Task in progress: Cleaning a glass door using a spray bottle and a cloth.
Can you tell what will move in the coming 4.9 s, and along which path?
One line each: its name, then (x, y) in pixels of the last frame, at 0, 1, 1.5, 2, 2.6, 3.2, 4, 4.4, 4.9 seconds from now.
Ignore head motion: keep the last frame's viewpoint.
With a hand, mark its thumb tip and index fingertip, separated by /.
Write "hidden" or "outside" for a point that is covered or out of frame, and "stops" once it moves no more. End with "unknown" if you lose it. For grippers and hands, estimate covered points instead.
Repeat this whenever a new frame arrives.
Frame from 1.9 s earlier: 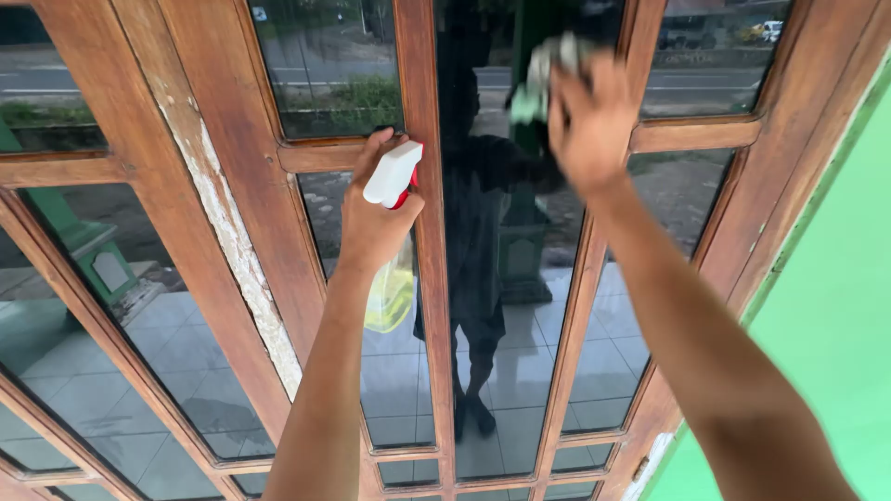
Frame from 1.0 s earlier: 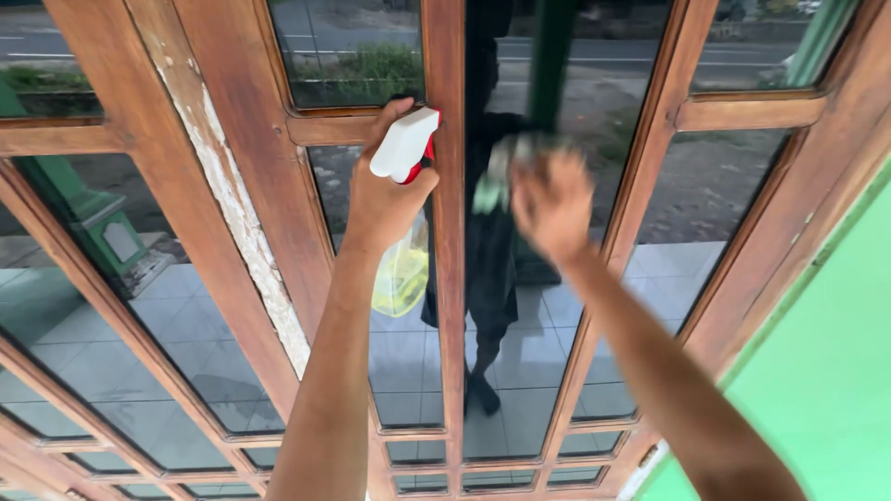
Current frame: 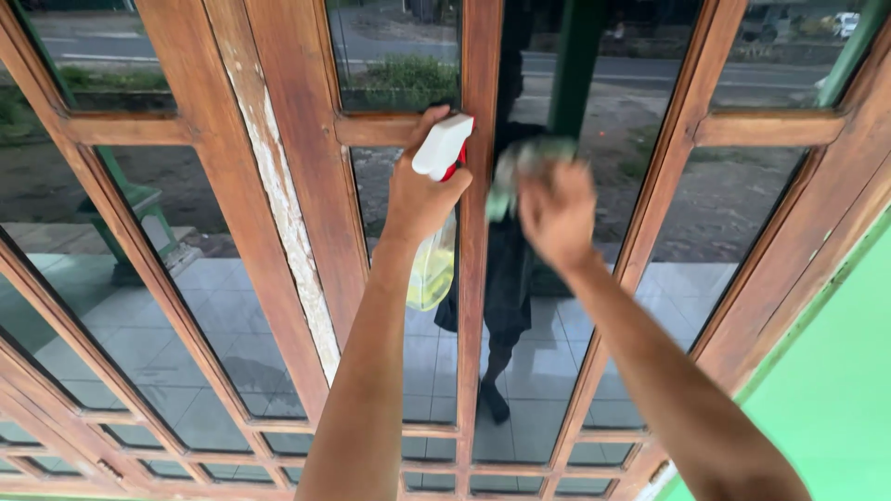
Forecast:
spray bottle with white and red trigger: (434, 234) (429, 234) (431, 233) (431, 237) (435, 235) (432, 242) (445, 244) (461, 254) (489, 241)
green-grey cleaning cloth: (529, 170) (563, 64) (576, 144) (561, 256) (593, 245) (629, 197) (608, 274) (693, 62) (772, 96)
left hand: (461, 169)/(462, 118) (459, 172)/(450, 111) (464, 170)/(464, 113) (461, 176)/(462, 122) (463, 177)/(459, 120) (466, 180)/(467, 129) (473, 182)/(469, 123) (495, 189)/(475, 118) (511, 174)/(507, 114)
right hand: (528, 190)/(520, 176) (557, 86)/(549, 61) (568, 170)/(566, 148) (554, 266)/(552, 256) (586, 254)/(586, 242) (612, 218)/(613, 207) (597, 284)/(598, 279) (663, 97)/(665, 76) (749, 117)/(760, 95)

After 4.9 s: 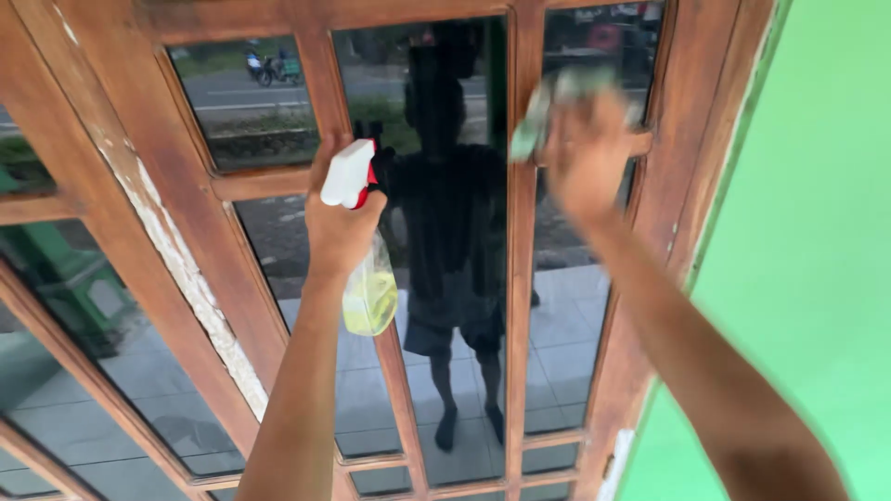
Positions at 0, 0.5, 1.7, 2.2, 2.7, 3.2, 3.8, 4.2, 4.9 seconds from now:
spray bottle with white and red trigger: (362, 253) (449, 250) (517, 237) (515, 237) (510, 241) (515, 235) (506, 245) (507, 240) (510, 238)
green-grey cleaning cloth: (568, 106) (565, 120) (607, 57) (617, 53) (614, 52) (593, 126) (554, 123) (501, 46) (577, 46)
left hand: (372, 193)/(358, 143) (484, 188)/(479, 134) (551, 175)/(546, 114) (549, 175)/(541, 112) (545, 179)/(545, 123) (545, 178)/(534, 104) (534, 190)/(529, 126) (538, 187)/(512, 114) (539, 185)/(526, 119)
right hand: (558, 124)/(558, 106) (564, 135)/(561, 121) (628, 65)/(624, 51) (635, 56)/(630, 39) (631, 45)/(627, 37) (602, 137)/(593, 123) (558, 131)/(546, 117) (527, 33)/(539, 39) (550, 61)/(551, 56)

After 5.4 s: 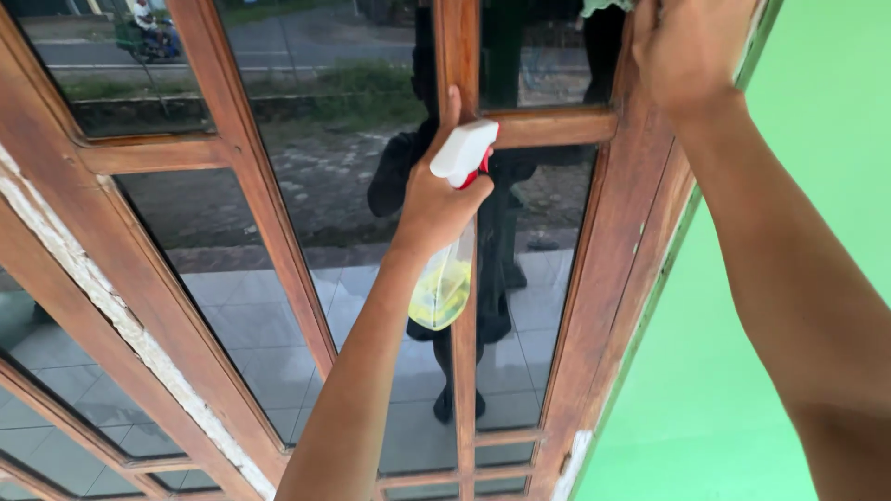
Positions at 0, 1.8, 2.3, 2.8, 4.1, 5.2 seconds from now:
spray bottle with white and red trigger: (448, 248) (404, 236) (232, 246) (137, 252) (206, 242) (293, 338)
green-grey cleaning cloth: (607, 7) (525, 76) (434, 15) outside outside (399, 271)
left hand: (481, 178)/(470, 96) (432, 165)/(402, 86) (245, 152)/(232, 98) (140, 173)/(123, 102) (207, 150)/(219, 115) (310, 292)/(317, 244)
right hand: (651, 13)/(653, 15) (556, 83)/(544, 64) (300, 18)/(304, 10) outside (374, 31)/outside (406, 288)/(394, 272)

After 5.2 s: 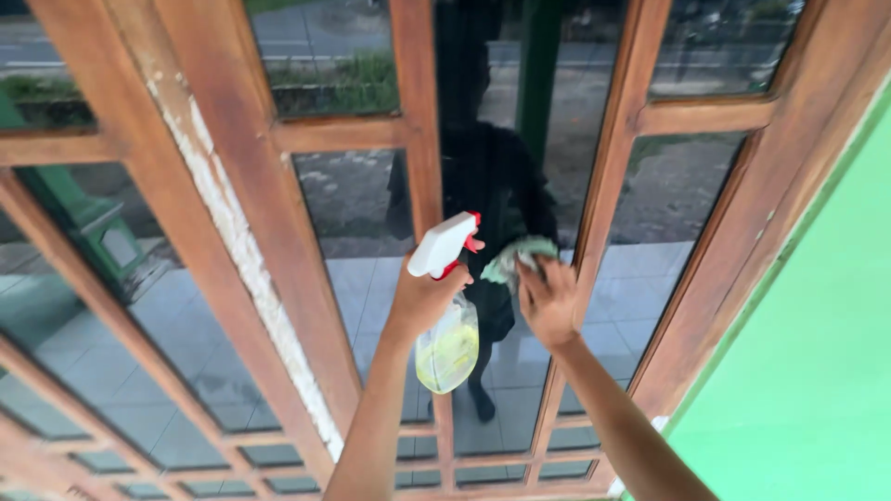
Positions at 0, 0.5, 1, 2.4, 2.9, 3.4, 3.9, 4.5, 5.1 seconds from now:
spray bottle with white and red trigger: (447, 315) (430, 309) (416, 315) (431, 314) (429, 312) (434, 318) (437, 343) (434, 343) (423, 349)
green-grey cleaning cloth: (519, 260) (491, 257) (498, 283) (545, 204) (549, 201) (544, 207) (510, 299) (497, 187) (480, 273)
left hand: (464, 272)/(470, 227) (447, 264)/(445, 223) (443, 275)/(451, 240) (457, 275)/(473, 249) (460, 276)/(467, 261) (456, 279)/(464, 251) (461, 300)/(463, 267) (450, 304)/(450, 269) (436, 310)/(440, 286)
right hand: (524, 276)/(516, 260) (483, 276)/(471, 255) (490, 301)/(486, 277) (537, 232)/(543, 195) (539, 229)/(546, 195) (535, 235)/(544, 199) (514, 301)/(508, 287) (483, 216)/(482, 193) (463, 290)/(454, 277)

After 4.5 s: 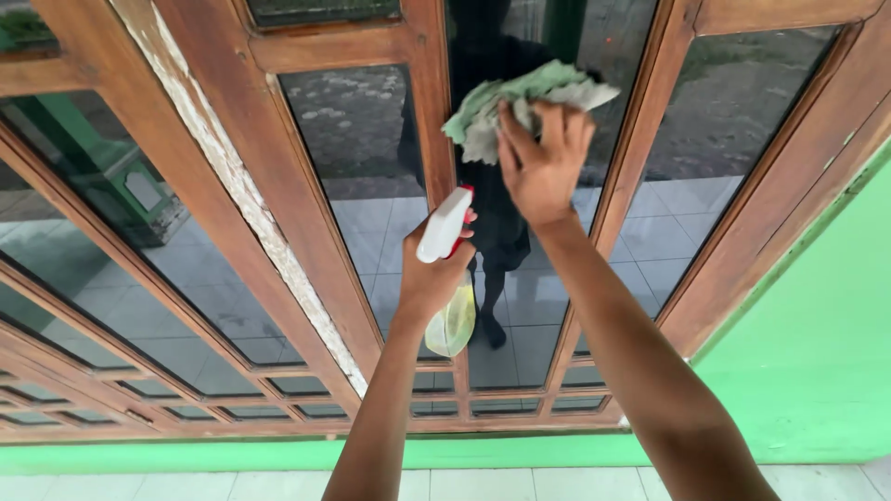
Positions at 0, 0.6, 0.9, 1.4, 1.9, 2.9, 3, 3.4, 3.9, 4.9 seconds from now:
spray bottle with white and red trigger: (450, 287) (438, 293) (439, 294) (535, 269) (545, 248) (750, 221) (796, 203) (803, 209) (795, 204) (784, 203)
green-grey cleaning cloth: (523, 106) (501, 210) (550, 177) (552, 164) (559, 163) (582, 178) (577, 178) (687, 120) (700, 121) (716, 116)
left hand: (467, 245)/(467, 205) (452, 251)/(456, 225) (461, 254)/(466, 218) (563, 231)/(564, 173) (568, 210)/(576, 166) (622, 204)/(593, 162) (594, 194)/(587, 164) (708, 165)/(694, 113) (683, 165)/(713, 112) (697, 156)/(720, 105)
right hand: (505, 143)/(505, 114) (481, 229)/(471, 215) (543, 199)/(527, 182) (568, 199)/(562, 166) (744, 100)/(806, 36) (729, 205)/(734, 144) (801, 177)/(784, 119) (806, 167)/(771, 133) (798, 164)/(762, 131) (797, 161)/(765, 138)

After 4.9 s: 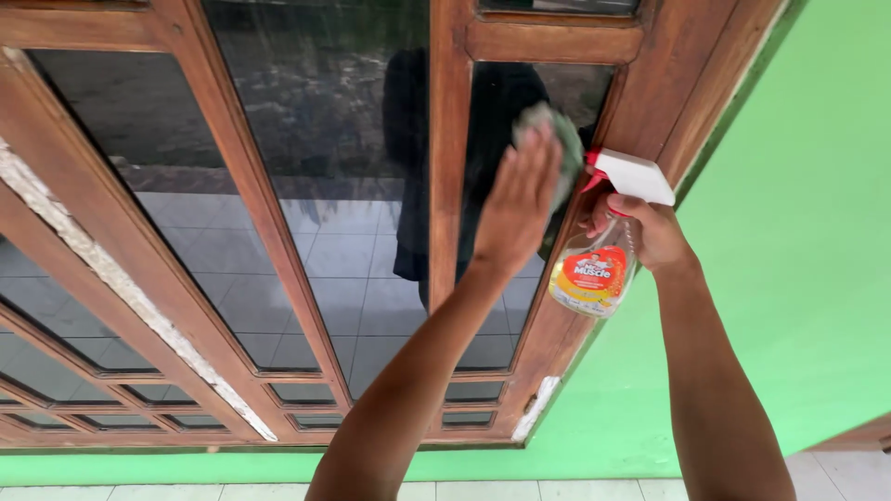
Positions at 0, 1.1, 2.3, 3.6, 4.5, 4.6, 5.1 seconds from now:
spray bottle with white and red trigger: (604, 239) (442, 256) (386, 290) (401, 333) (382, 337) (385, 342) (393, 329)
green-grey cleaning cloth: (548, 150) (345, 214) (293, 211) (329, 206) (329, 237) (348, 214) (366, 205)
left hand: (535, 187)/(549, 140) (305, 193)/(311, 145) (309, 238)/(313, 200) (364, 231)/(352, 192) (364, 259)/(349, 222) (380, 240)/(366, 201) (395, 231)/(391, 194)
right hand: (612, 201)/(593, 175) (426, 198)/(453, 139) (387, 227)/(431, 172) (408, 290)/(413, 264) (378, 281)/(387, 264) (384, 291)/(392, 275) (398, 287)/(402, 269)

